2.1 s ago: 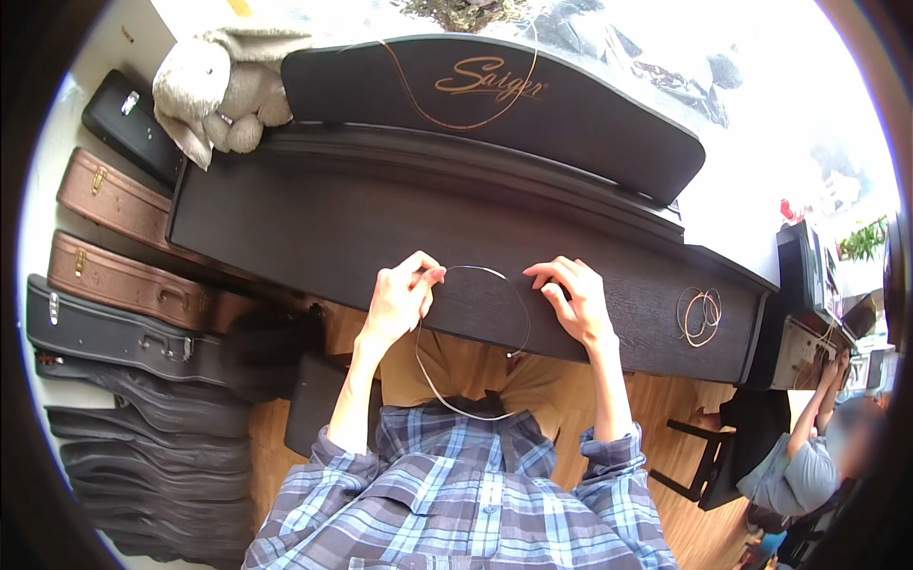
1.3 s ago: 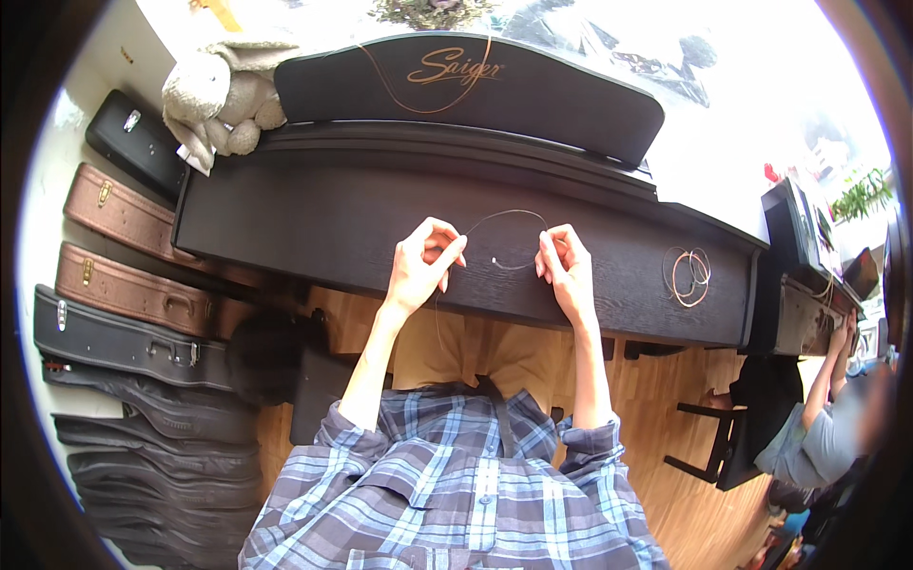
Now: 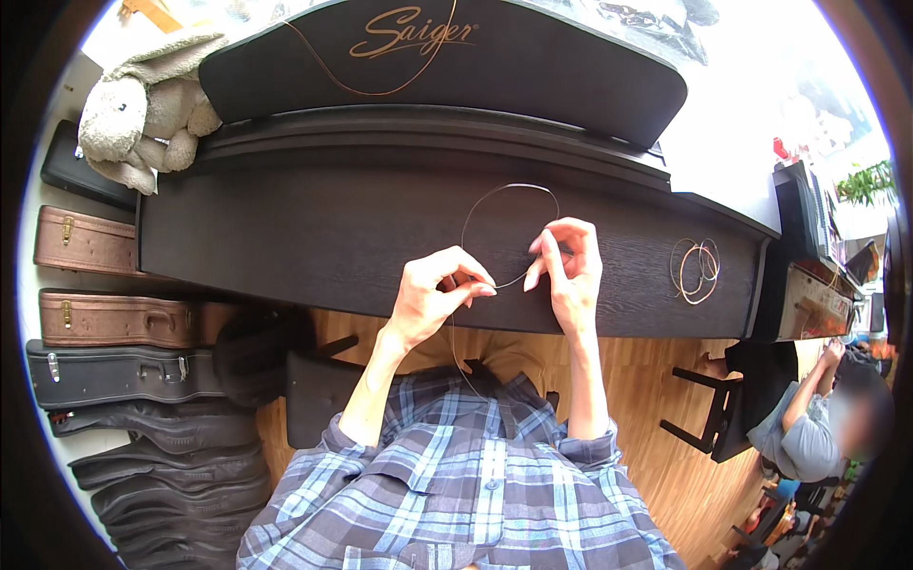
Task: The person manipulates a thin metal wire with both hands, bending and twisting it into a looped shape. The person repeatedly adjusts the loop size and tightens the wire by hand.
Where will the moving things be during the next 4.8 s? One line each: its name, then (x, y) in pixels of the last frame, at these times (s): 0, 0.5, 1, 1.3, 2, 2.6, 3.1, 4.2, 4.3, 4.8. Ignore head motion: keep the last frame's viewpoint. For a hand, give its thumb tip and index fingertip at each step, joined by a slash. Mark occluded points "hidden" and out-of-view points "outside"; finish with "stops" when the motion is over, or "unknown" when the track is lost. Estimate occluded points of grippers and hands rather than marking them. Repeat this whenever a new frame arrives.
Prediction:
thin silver metal wire: (462, 245) (449, 241) (467, 238) (459, 261) (476, 262) (384, 236) (430, 280) (504, 270) stops
left hand: (490, 286)/(488, 278) (482, 277)/(481, 266) (453, 255)/(458, 227) (481, 288)/(493, 281) (439, 235)/(450, 212) (448, 309)/(447, 307) (397, 434)/(388, 444) (499, 269)/(520, 257) (500, 271)/(522, 263) (505, 278)/(520, 271)
right hand: (547, 236)/(551, 227) (489, 292)/(493, 279) (542, 253)/(553, 246) (540, 251)/(551, 239) (520, 268)/(522, 264) (538, 260)/(541, 257) (559, 258)/(563, 251) (512, 279)/(518, 274) (512, 280)/(519, 275) (505, 285)/(524, 279)

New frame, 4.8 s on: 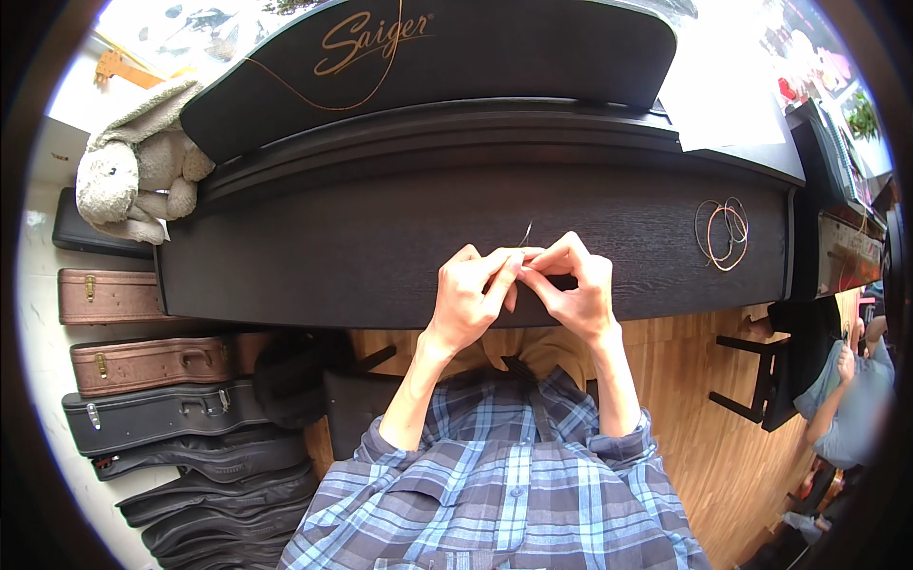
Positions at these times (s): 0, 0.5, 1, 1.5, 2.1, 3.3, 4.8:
thin silver metal wire: (521, 254) (506, 260) (518, 282) (529, 270) (516, 272) (517, 279) (528, 272)
left hand: (519, 260)/(535, 250) (485, 244)/(497, 268) (514, 262)/(513, 282) (524, 266)/(521, 280) (501, 261)/(488, 293) (505, 263)/(496, 290) (516, 258)/(518, 256)
right hand: (521, 268)/(540, 258) (519, 273)/(535, 250) (522, 268)/(525, 253) (540, 242)/(546, 238) (529, 252)/(537, 247) (524, 258)/(527, 251) (535, 248)/(536, 254)

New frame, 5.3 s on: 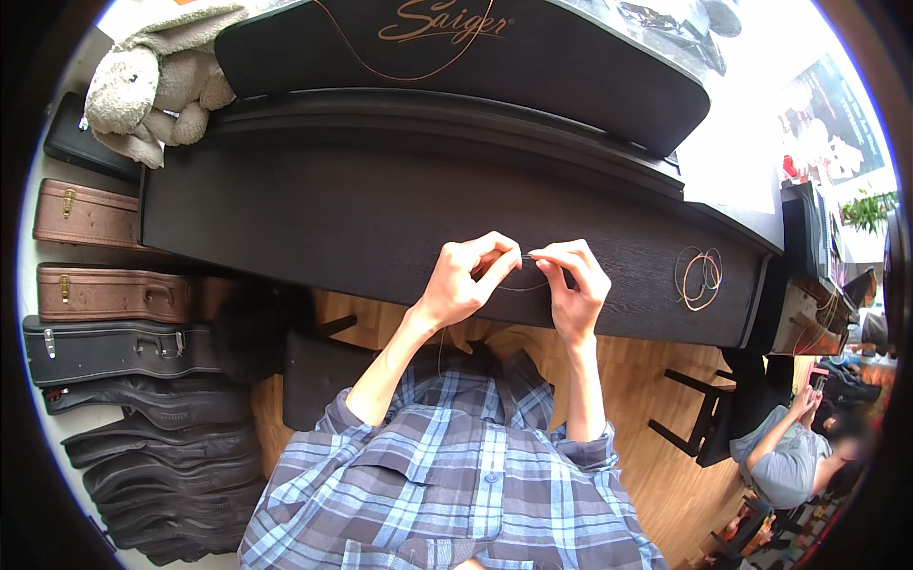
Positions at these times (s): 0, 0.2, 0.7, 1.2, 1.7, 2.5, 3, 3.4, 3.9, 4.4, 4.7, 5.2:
thin silver metal wire: (524, 271) (522, 274) (516, 276) (514, 279) (526, 279) (538, 267) (529, 262) (539, 263) (529, 254) (498, 263) (500, 259) (488, 259)
left hand: (512, 257)/(512, 261) (512, 257)/(512, 262) (508, 255)/(507, 261) (506, 249)/(507, 257) (515, 260)/(516, 264) (518, 271)/(521, 267) (512, 257)/(507, 248) (521, 266)/(518, 256) (506, 260)/(505, 256) (486, 244)/(473, 236) (481, 232)/(471, 223) (472, 228)/(469, 229)
right hand: (536, 258)/(537, 251) (538, 252)/(535, 251) (529, 260)/(526, 253) (527, 272)/(528, 259) (535, 261)/(540, 254) (554, 245)/(567, 251) (554, 242)/(565, 251) (558, 241)/(569, 252) (553, 246)/(561, 254) (520, 255)/(533, 261) (518, 256)/(531, 260) (509, 263)/(526, 264)

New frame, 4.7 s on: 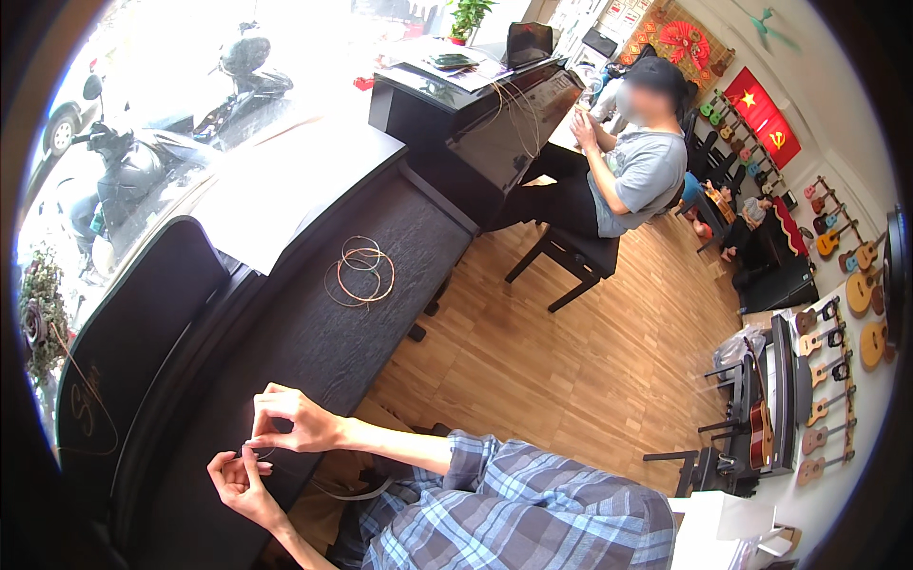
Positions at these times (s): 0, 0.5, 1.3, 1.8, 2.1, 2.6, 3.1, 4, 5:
thin silver metal wire: (261, 453) (259, 460) (253, 470) (249, 463) (249, 459) (250, 454) (246, 457) (249, 443) (266, 488)
left hand: (242, 449)/(233, 452) (238, 452)/(239, 455) (238, 466)/(243, 480) (234, 457)/(231, 457) (236, 457)/(234, 459) (235, 450)/(235, 463) (217, 438)/(216, 441) (240, 449)/(247, 447) (289, 498)/(272, 496)
right hand: (254, 447)/(263, 438) (259, 455)/(266, 442) (261, 464)/(266, 452) (264, 464)/(269, 452) (263, 463)/(269, 450) (258, 456)/(265, 444) (248, 442)/(253, 434) (239, 422)/(248, 416) (265, 472)/(270, 462)

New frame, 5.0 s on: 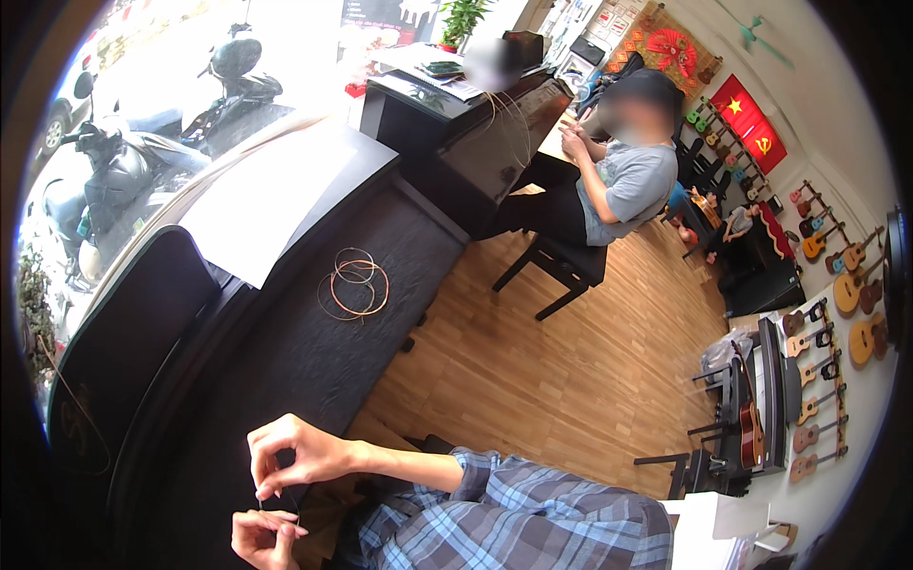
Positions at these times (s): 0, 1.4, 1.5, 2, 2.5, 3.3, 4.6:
thin silver metal wire: (265, 509) (259, 477) (256, 483) (251, 476) (260, 460) (256, 450) (265, 459)
left hand: (289, 518)/(271, 516) (232, 512)/(211, 500) (232, 518)/(208, 507) (277, 561)/(255, 536) outside/(244, 556) (261, 482)/(264, 455) (254, 467)/(248, 465)
right hand: (264, 493)/(269, 482) (270, 440)/(271, 434) (269, 436)/(271, 431) (265, 422)/(269, 416) (264, 428)/(267, 422) (262, 428)/(267, 421) (266, 445)/(270, 438)

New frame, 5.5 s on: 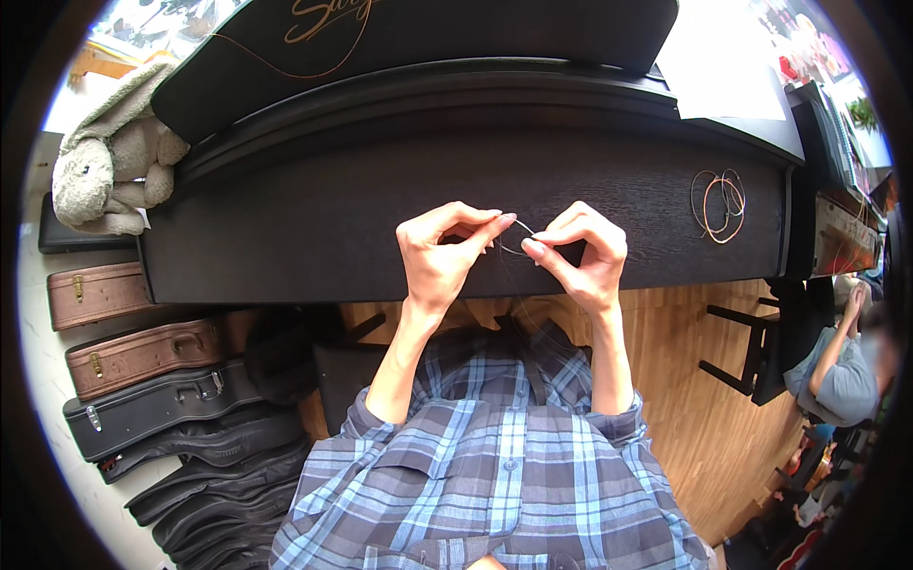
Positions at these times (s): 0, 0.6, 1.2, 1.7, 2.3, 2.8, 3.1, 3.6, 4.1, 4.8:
thin silver metal wire: (515, 238) (515, 252) (515, 251) (506, 220) (541, 206) (576, 222) (545, 231) (546, 214) (515, 200) (514, 189)
left hand: (502, 220)/(496, 214) (505, 218)/(486, 230) (504, 218)/(483, 231) (494, 216)/(482, 229) (466, 200)/(447, 214) (467, 189)/(456, 205) (479, 195)/(470, 214) (489, 204)/(487, 211) (474, 205)/(464, 215) (464, 179)/(464, 183)
right hand: (526, 245)/(544, 241) (540, 232)/(532, 238) (545, 210)/(542, 202) (569, 195)/(582, 154) (675, 230)/(679, 195) (715, 272)/(721, 264) (686, 271)/(700, 264) (632, 275)/(616, 276) (618, 196)/(592, 204) (501, 274)/(526, 232)

